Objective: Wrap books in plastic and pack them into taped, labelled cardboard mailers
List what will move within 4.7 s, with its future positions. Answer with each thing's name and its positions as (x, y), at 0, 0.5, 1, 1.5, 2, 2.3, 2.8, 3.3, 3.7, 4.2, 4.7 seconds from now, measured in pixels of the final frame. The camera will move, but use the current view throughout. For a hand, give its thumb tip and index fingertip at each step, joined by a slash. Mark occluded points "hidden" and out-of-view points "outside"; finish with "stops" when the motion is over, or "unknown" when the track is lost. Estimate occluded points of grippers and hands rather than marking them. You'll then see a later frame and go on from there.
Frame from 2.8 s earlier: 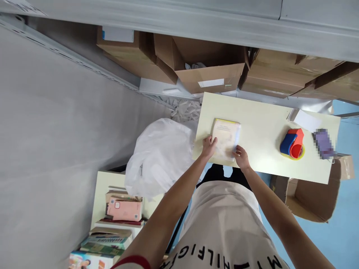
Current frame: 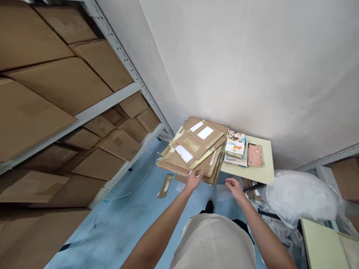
small cardboard mailer box: (197, 140) (196, 135) (197, 136) (186, 145) (209, 164) (246, 196) outside outside outside outside outside
right hand: (225, 182)/(225, 181) (209, 146)/(211, 143) (209, 145)/(212, 141) (204, 137)/(207, 134) (240, 160)/(241, 161) (286, 217)/(284, 215) outside outside outside outside outside

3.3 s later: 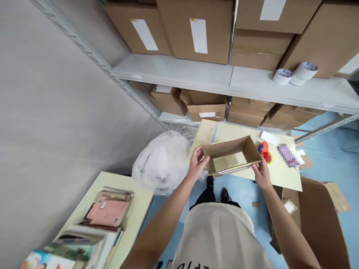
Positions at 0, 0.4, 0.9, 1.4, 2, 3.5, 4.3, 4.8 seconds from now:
small cardboard mailer box: (231, 156) (231, 145) (234, 142) (232, 144) stops
orange and blue tape dispenser: (264, 152) (264, 152) (264, 152) (264, 152) (264, 152) (247, 143) (250, 145) (250, 147)
left hand: (208, 156)/(205, 147) (213, 139)/(214, 133) (219, 137)/(217, 137) (218, 152)/(218, 146) (224, 150)/(227, 140) (232, 141)/(233, 138) (228, 134)/(233, 137) (211, 137)/(213, 141)
right hand: (252, 164)/(253, 155) (254, 159)/(254, 153) (250, 148)/(252, 149) (246, 155)/(244, 152) (248, 152)/(245, 143) (250, 133)/(250, 138) (253, 136)/(253, 139) (251, 138)/(251, 142)

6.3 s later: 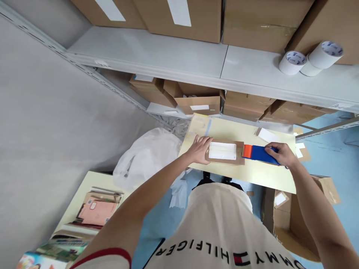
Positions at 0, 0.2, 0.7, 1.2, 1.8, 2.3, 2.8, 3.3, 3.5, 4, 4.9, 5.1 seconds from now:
small cardboard mailer box: (224, 152) (227, 152) (229, 152) (227, 153) (227, 151) (225, 154) (230, 158) (230, 153) stops
orange and blue tape dispenser: (260, 154) (262, 154) (264, 154) (265, 154) (260, 153) (269, 158) (267, 161) stops
left hand: (210, 162)/(215, 139) (217, 163)/(222, 140) (236, 166)/(239, 149) (248, 168)/(247, 149) (250, 170)/(251, 155) (213, 157)/(205, 144) (212, 146)/(214, 141) (213, 143)/(213, 139) (210, 156)/(211, 145) (221, 157)/(215, 142) (218, 164)/(214, 147) (219, 162)/(214, 144)
right hand: (262, 148)/(261, 151) (266, 150)/(264, 152) (265, 155)/(269, 160) (266, 155)/(271, 159) (257, 156)/(261, 158) (255, 166)/(261, 156) (250, 154)/(252, 151) (251, 152)/(253, 147) (247, 168)/(252, 156) (243, 162)/(256, 151) (239, 169)/(248, 158) (238, 166)/(251, 154)

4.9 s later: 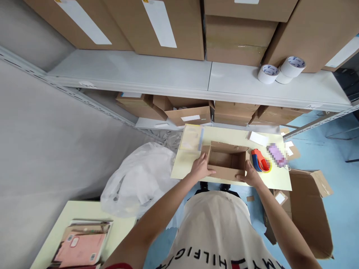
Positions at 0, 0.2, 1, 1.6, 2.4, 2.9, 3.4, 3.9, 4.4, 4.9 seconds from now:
plastic-wrapped yellow book: (193, 138) (193, 138) (193, 138) (194, 138) (174, 130) (223, 149) (220, 152) (221, 152) (217, 149) (217, 149)
small cardboard mailer box: (227, 161) (227, 159) (230, 158) (228, 155) (221, 152) (220, 158) (218, 159) (217, 157) stops
left hand: (215, 171)/(209, 155) (216, 169)/(209, 152) (193, 155)/(191, 147) (191, 148)/(185, 143) (163, 146)/(155, 138) (206, 148)/(211, 142) (203, 149)/(209, 145) (212, 155)/(216, 146) (205, 153)/(202, 142) (204, 175)/(206, 155)
right hand: (236, 173)/(243, 161) (234, 170)/(245, 157) (214, 171)/(205, 155) (216, 171)/(206, 158) (227, 165)/(239, 151) (229, 167)/(240, 153) (229, 167)/(237, 155) (232, 168)/(238, 157) (235, 158)/(242, 151) (238, 168)/(230, 155)

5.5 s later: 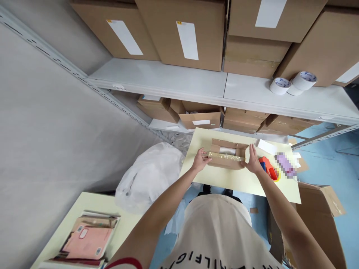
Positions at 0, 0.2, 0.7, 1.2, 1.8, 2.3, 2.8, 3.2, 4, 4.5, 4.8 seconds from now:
small cardboard mailer box: (227, 155) (227, 157) (228, 156) (228, 157) (229, 159) (230, 165) (226, 163) (226, 163) (227, 163) (228, 162) (232, 160)
orange and blue tape dispenser: (269, 168) (269, 168) (269, 168) (269, 168) (268, 164) (242, 159) (240, 159) (239, 161) (236, 161) (238, 161) (264, 163)
left hand: (210, 159)/(205, 147) (210, 159)/(205, 146) (222, 163)/(224, 150) (224, 165)/(224, 152) (223, 168)/(225, 154) (229, 179)/(228, 160) (230, 153)/(231, 155) (214, 155)/(213, 159) (214, 159)/(210, 150) (220, 173)/(224, 148) (218, 171)/(223, 148)
right hand: (241, 159)/(248, 145) (241, 158)/(241, 148) (240, 161)/(240, 152) (241, 161)/(242, 152) (265, 170)/(266, 170) (244, 150)/(252, 159) (244, 152)/(251, 160) (239, 155)/(249, 163) (237, 154)/(247, 163) (238, 153)/(247, 162) (260, 157)/(271, 165)

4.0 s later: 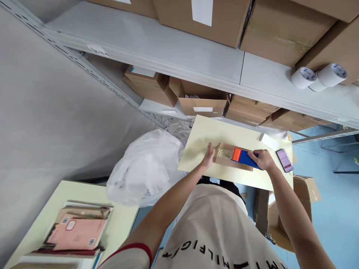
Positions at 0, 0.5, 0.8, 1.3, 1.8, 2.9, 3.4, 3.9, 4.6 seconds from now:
small cardboard mailer box: (233, 158) (235, 157) (239, 155) (241, 155) (241, 156) (243, 155) (239, 156) (231, 156) (239, 151)
orange and blue tape dispenser: (246, 158) (248, 158) (271, 161) (268, 162) (266, 164) (270, 168) stops
left hand: (218, 152)/(212, 142) (224, 168)/(229, 141) (222, 165)/(228, 141) (255, 173)/(252, 151) (253, 174)/(253, 162) (237, 162)/(232, 147) (226, 160)/(219, 148) (219, 149)/(217, 146) (238, 154)/(239, 147)
right hand: (247, 151)/(255, 161) (248, 150)/(256, 160) (268, 154)/(276, 163) (267, 157)/(271, 164) (264, 159)/(268, 163) (267, 175)/(265, 170) (244, 171)/(250, 155) (244, 153)/(241, 154) (263, 175)/(268, 172)

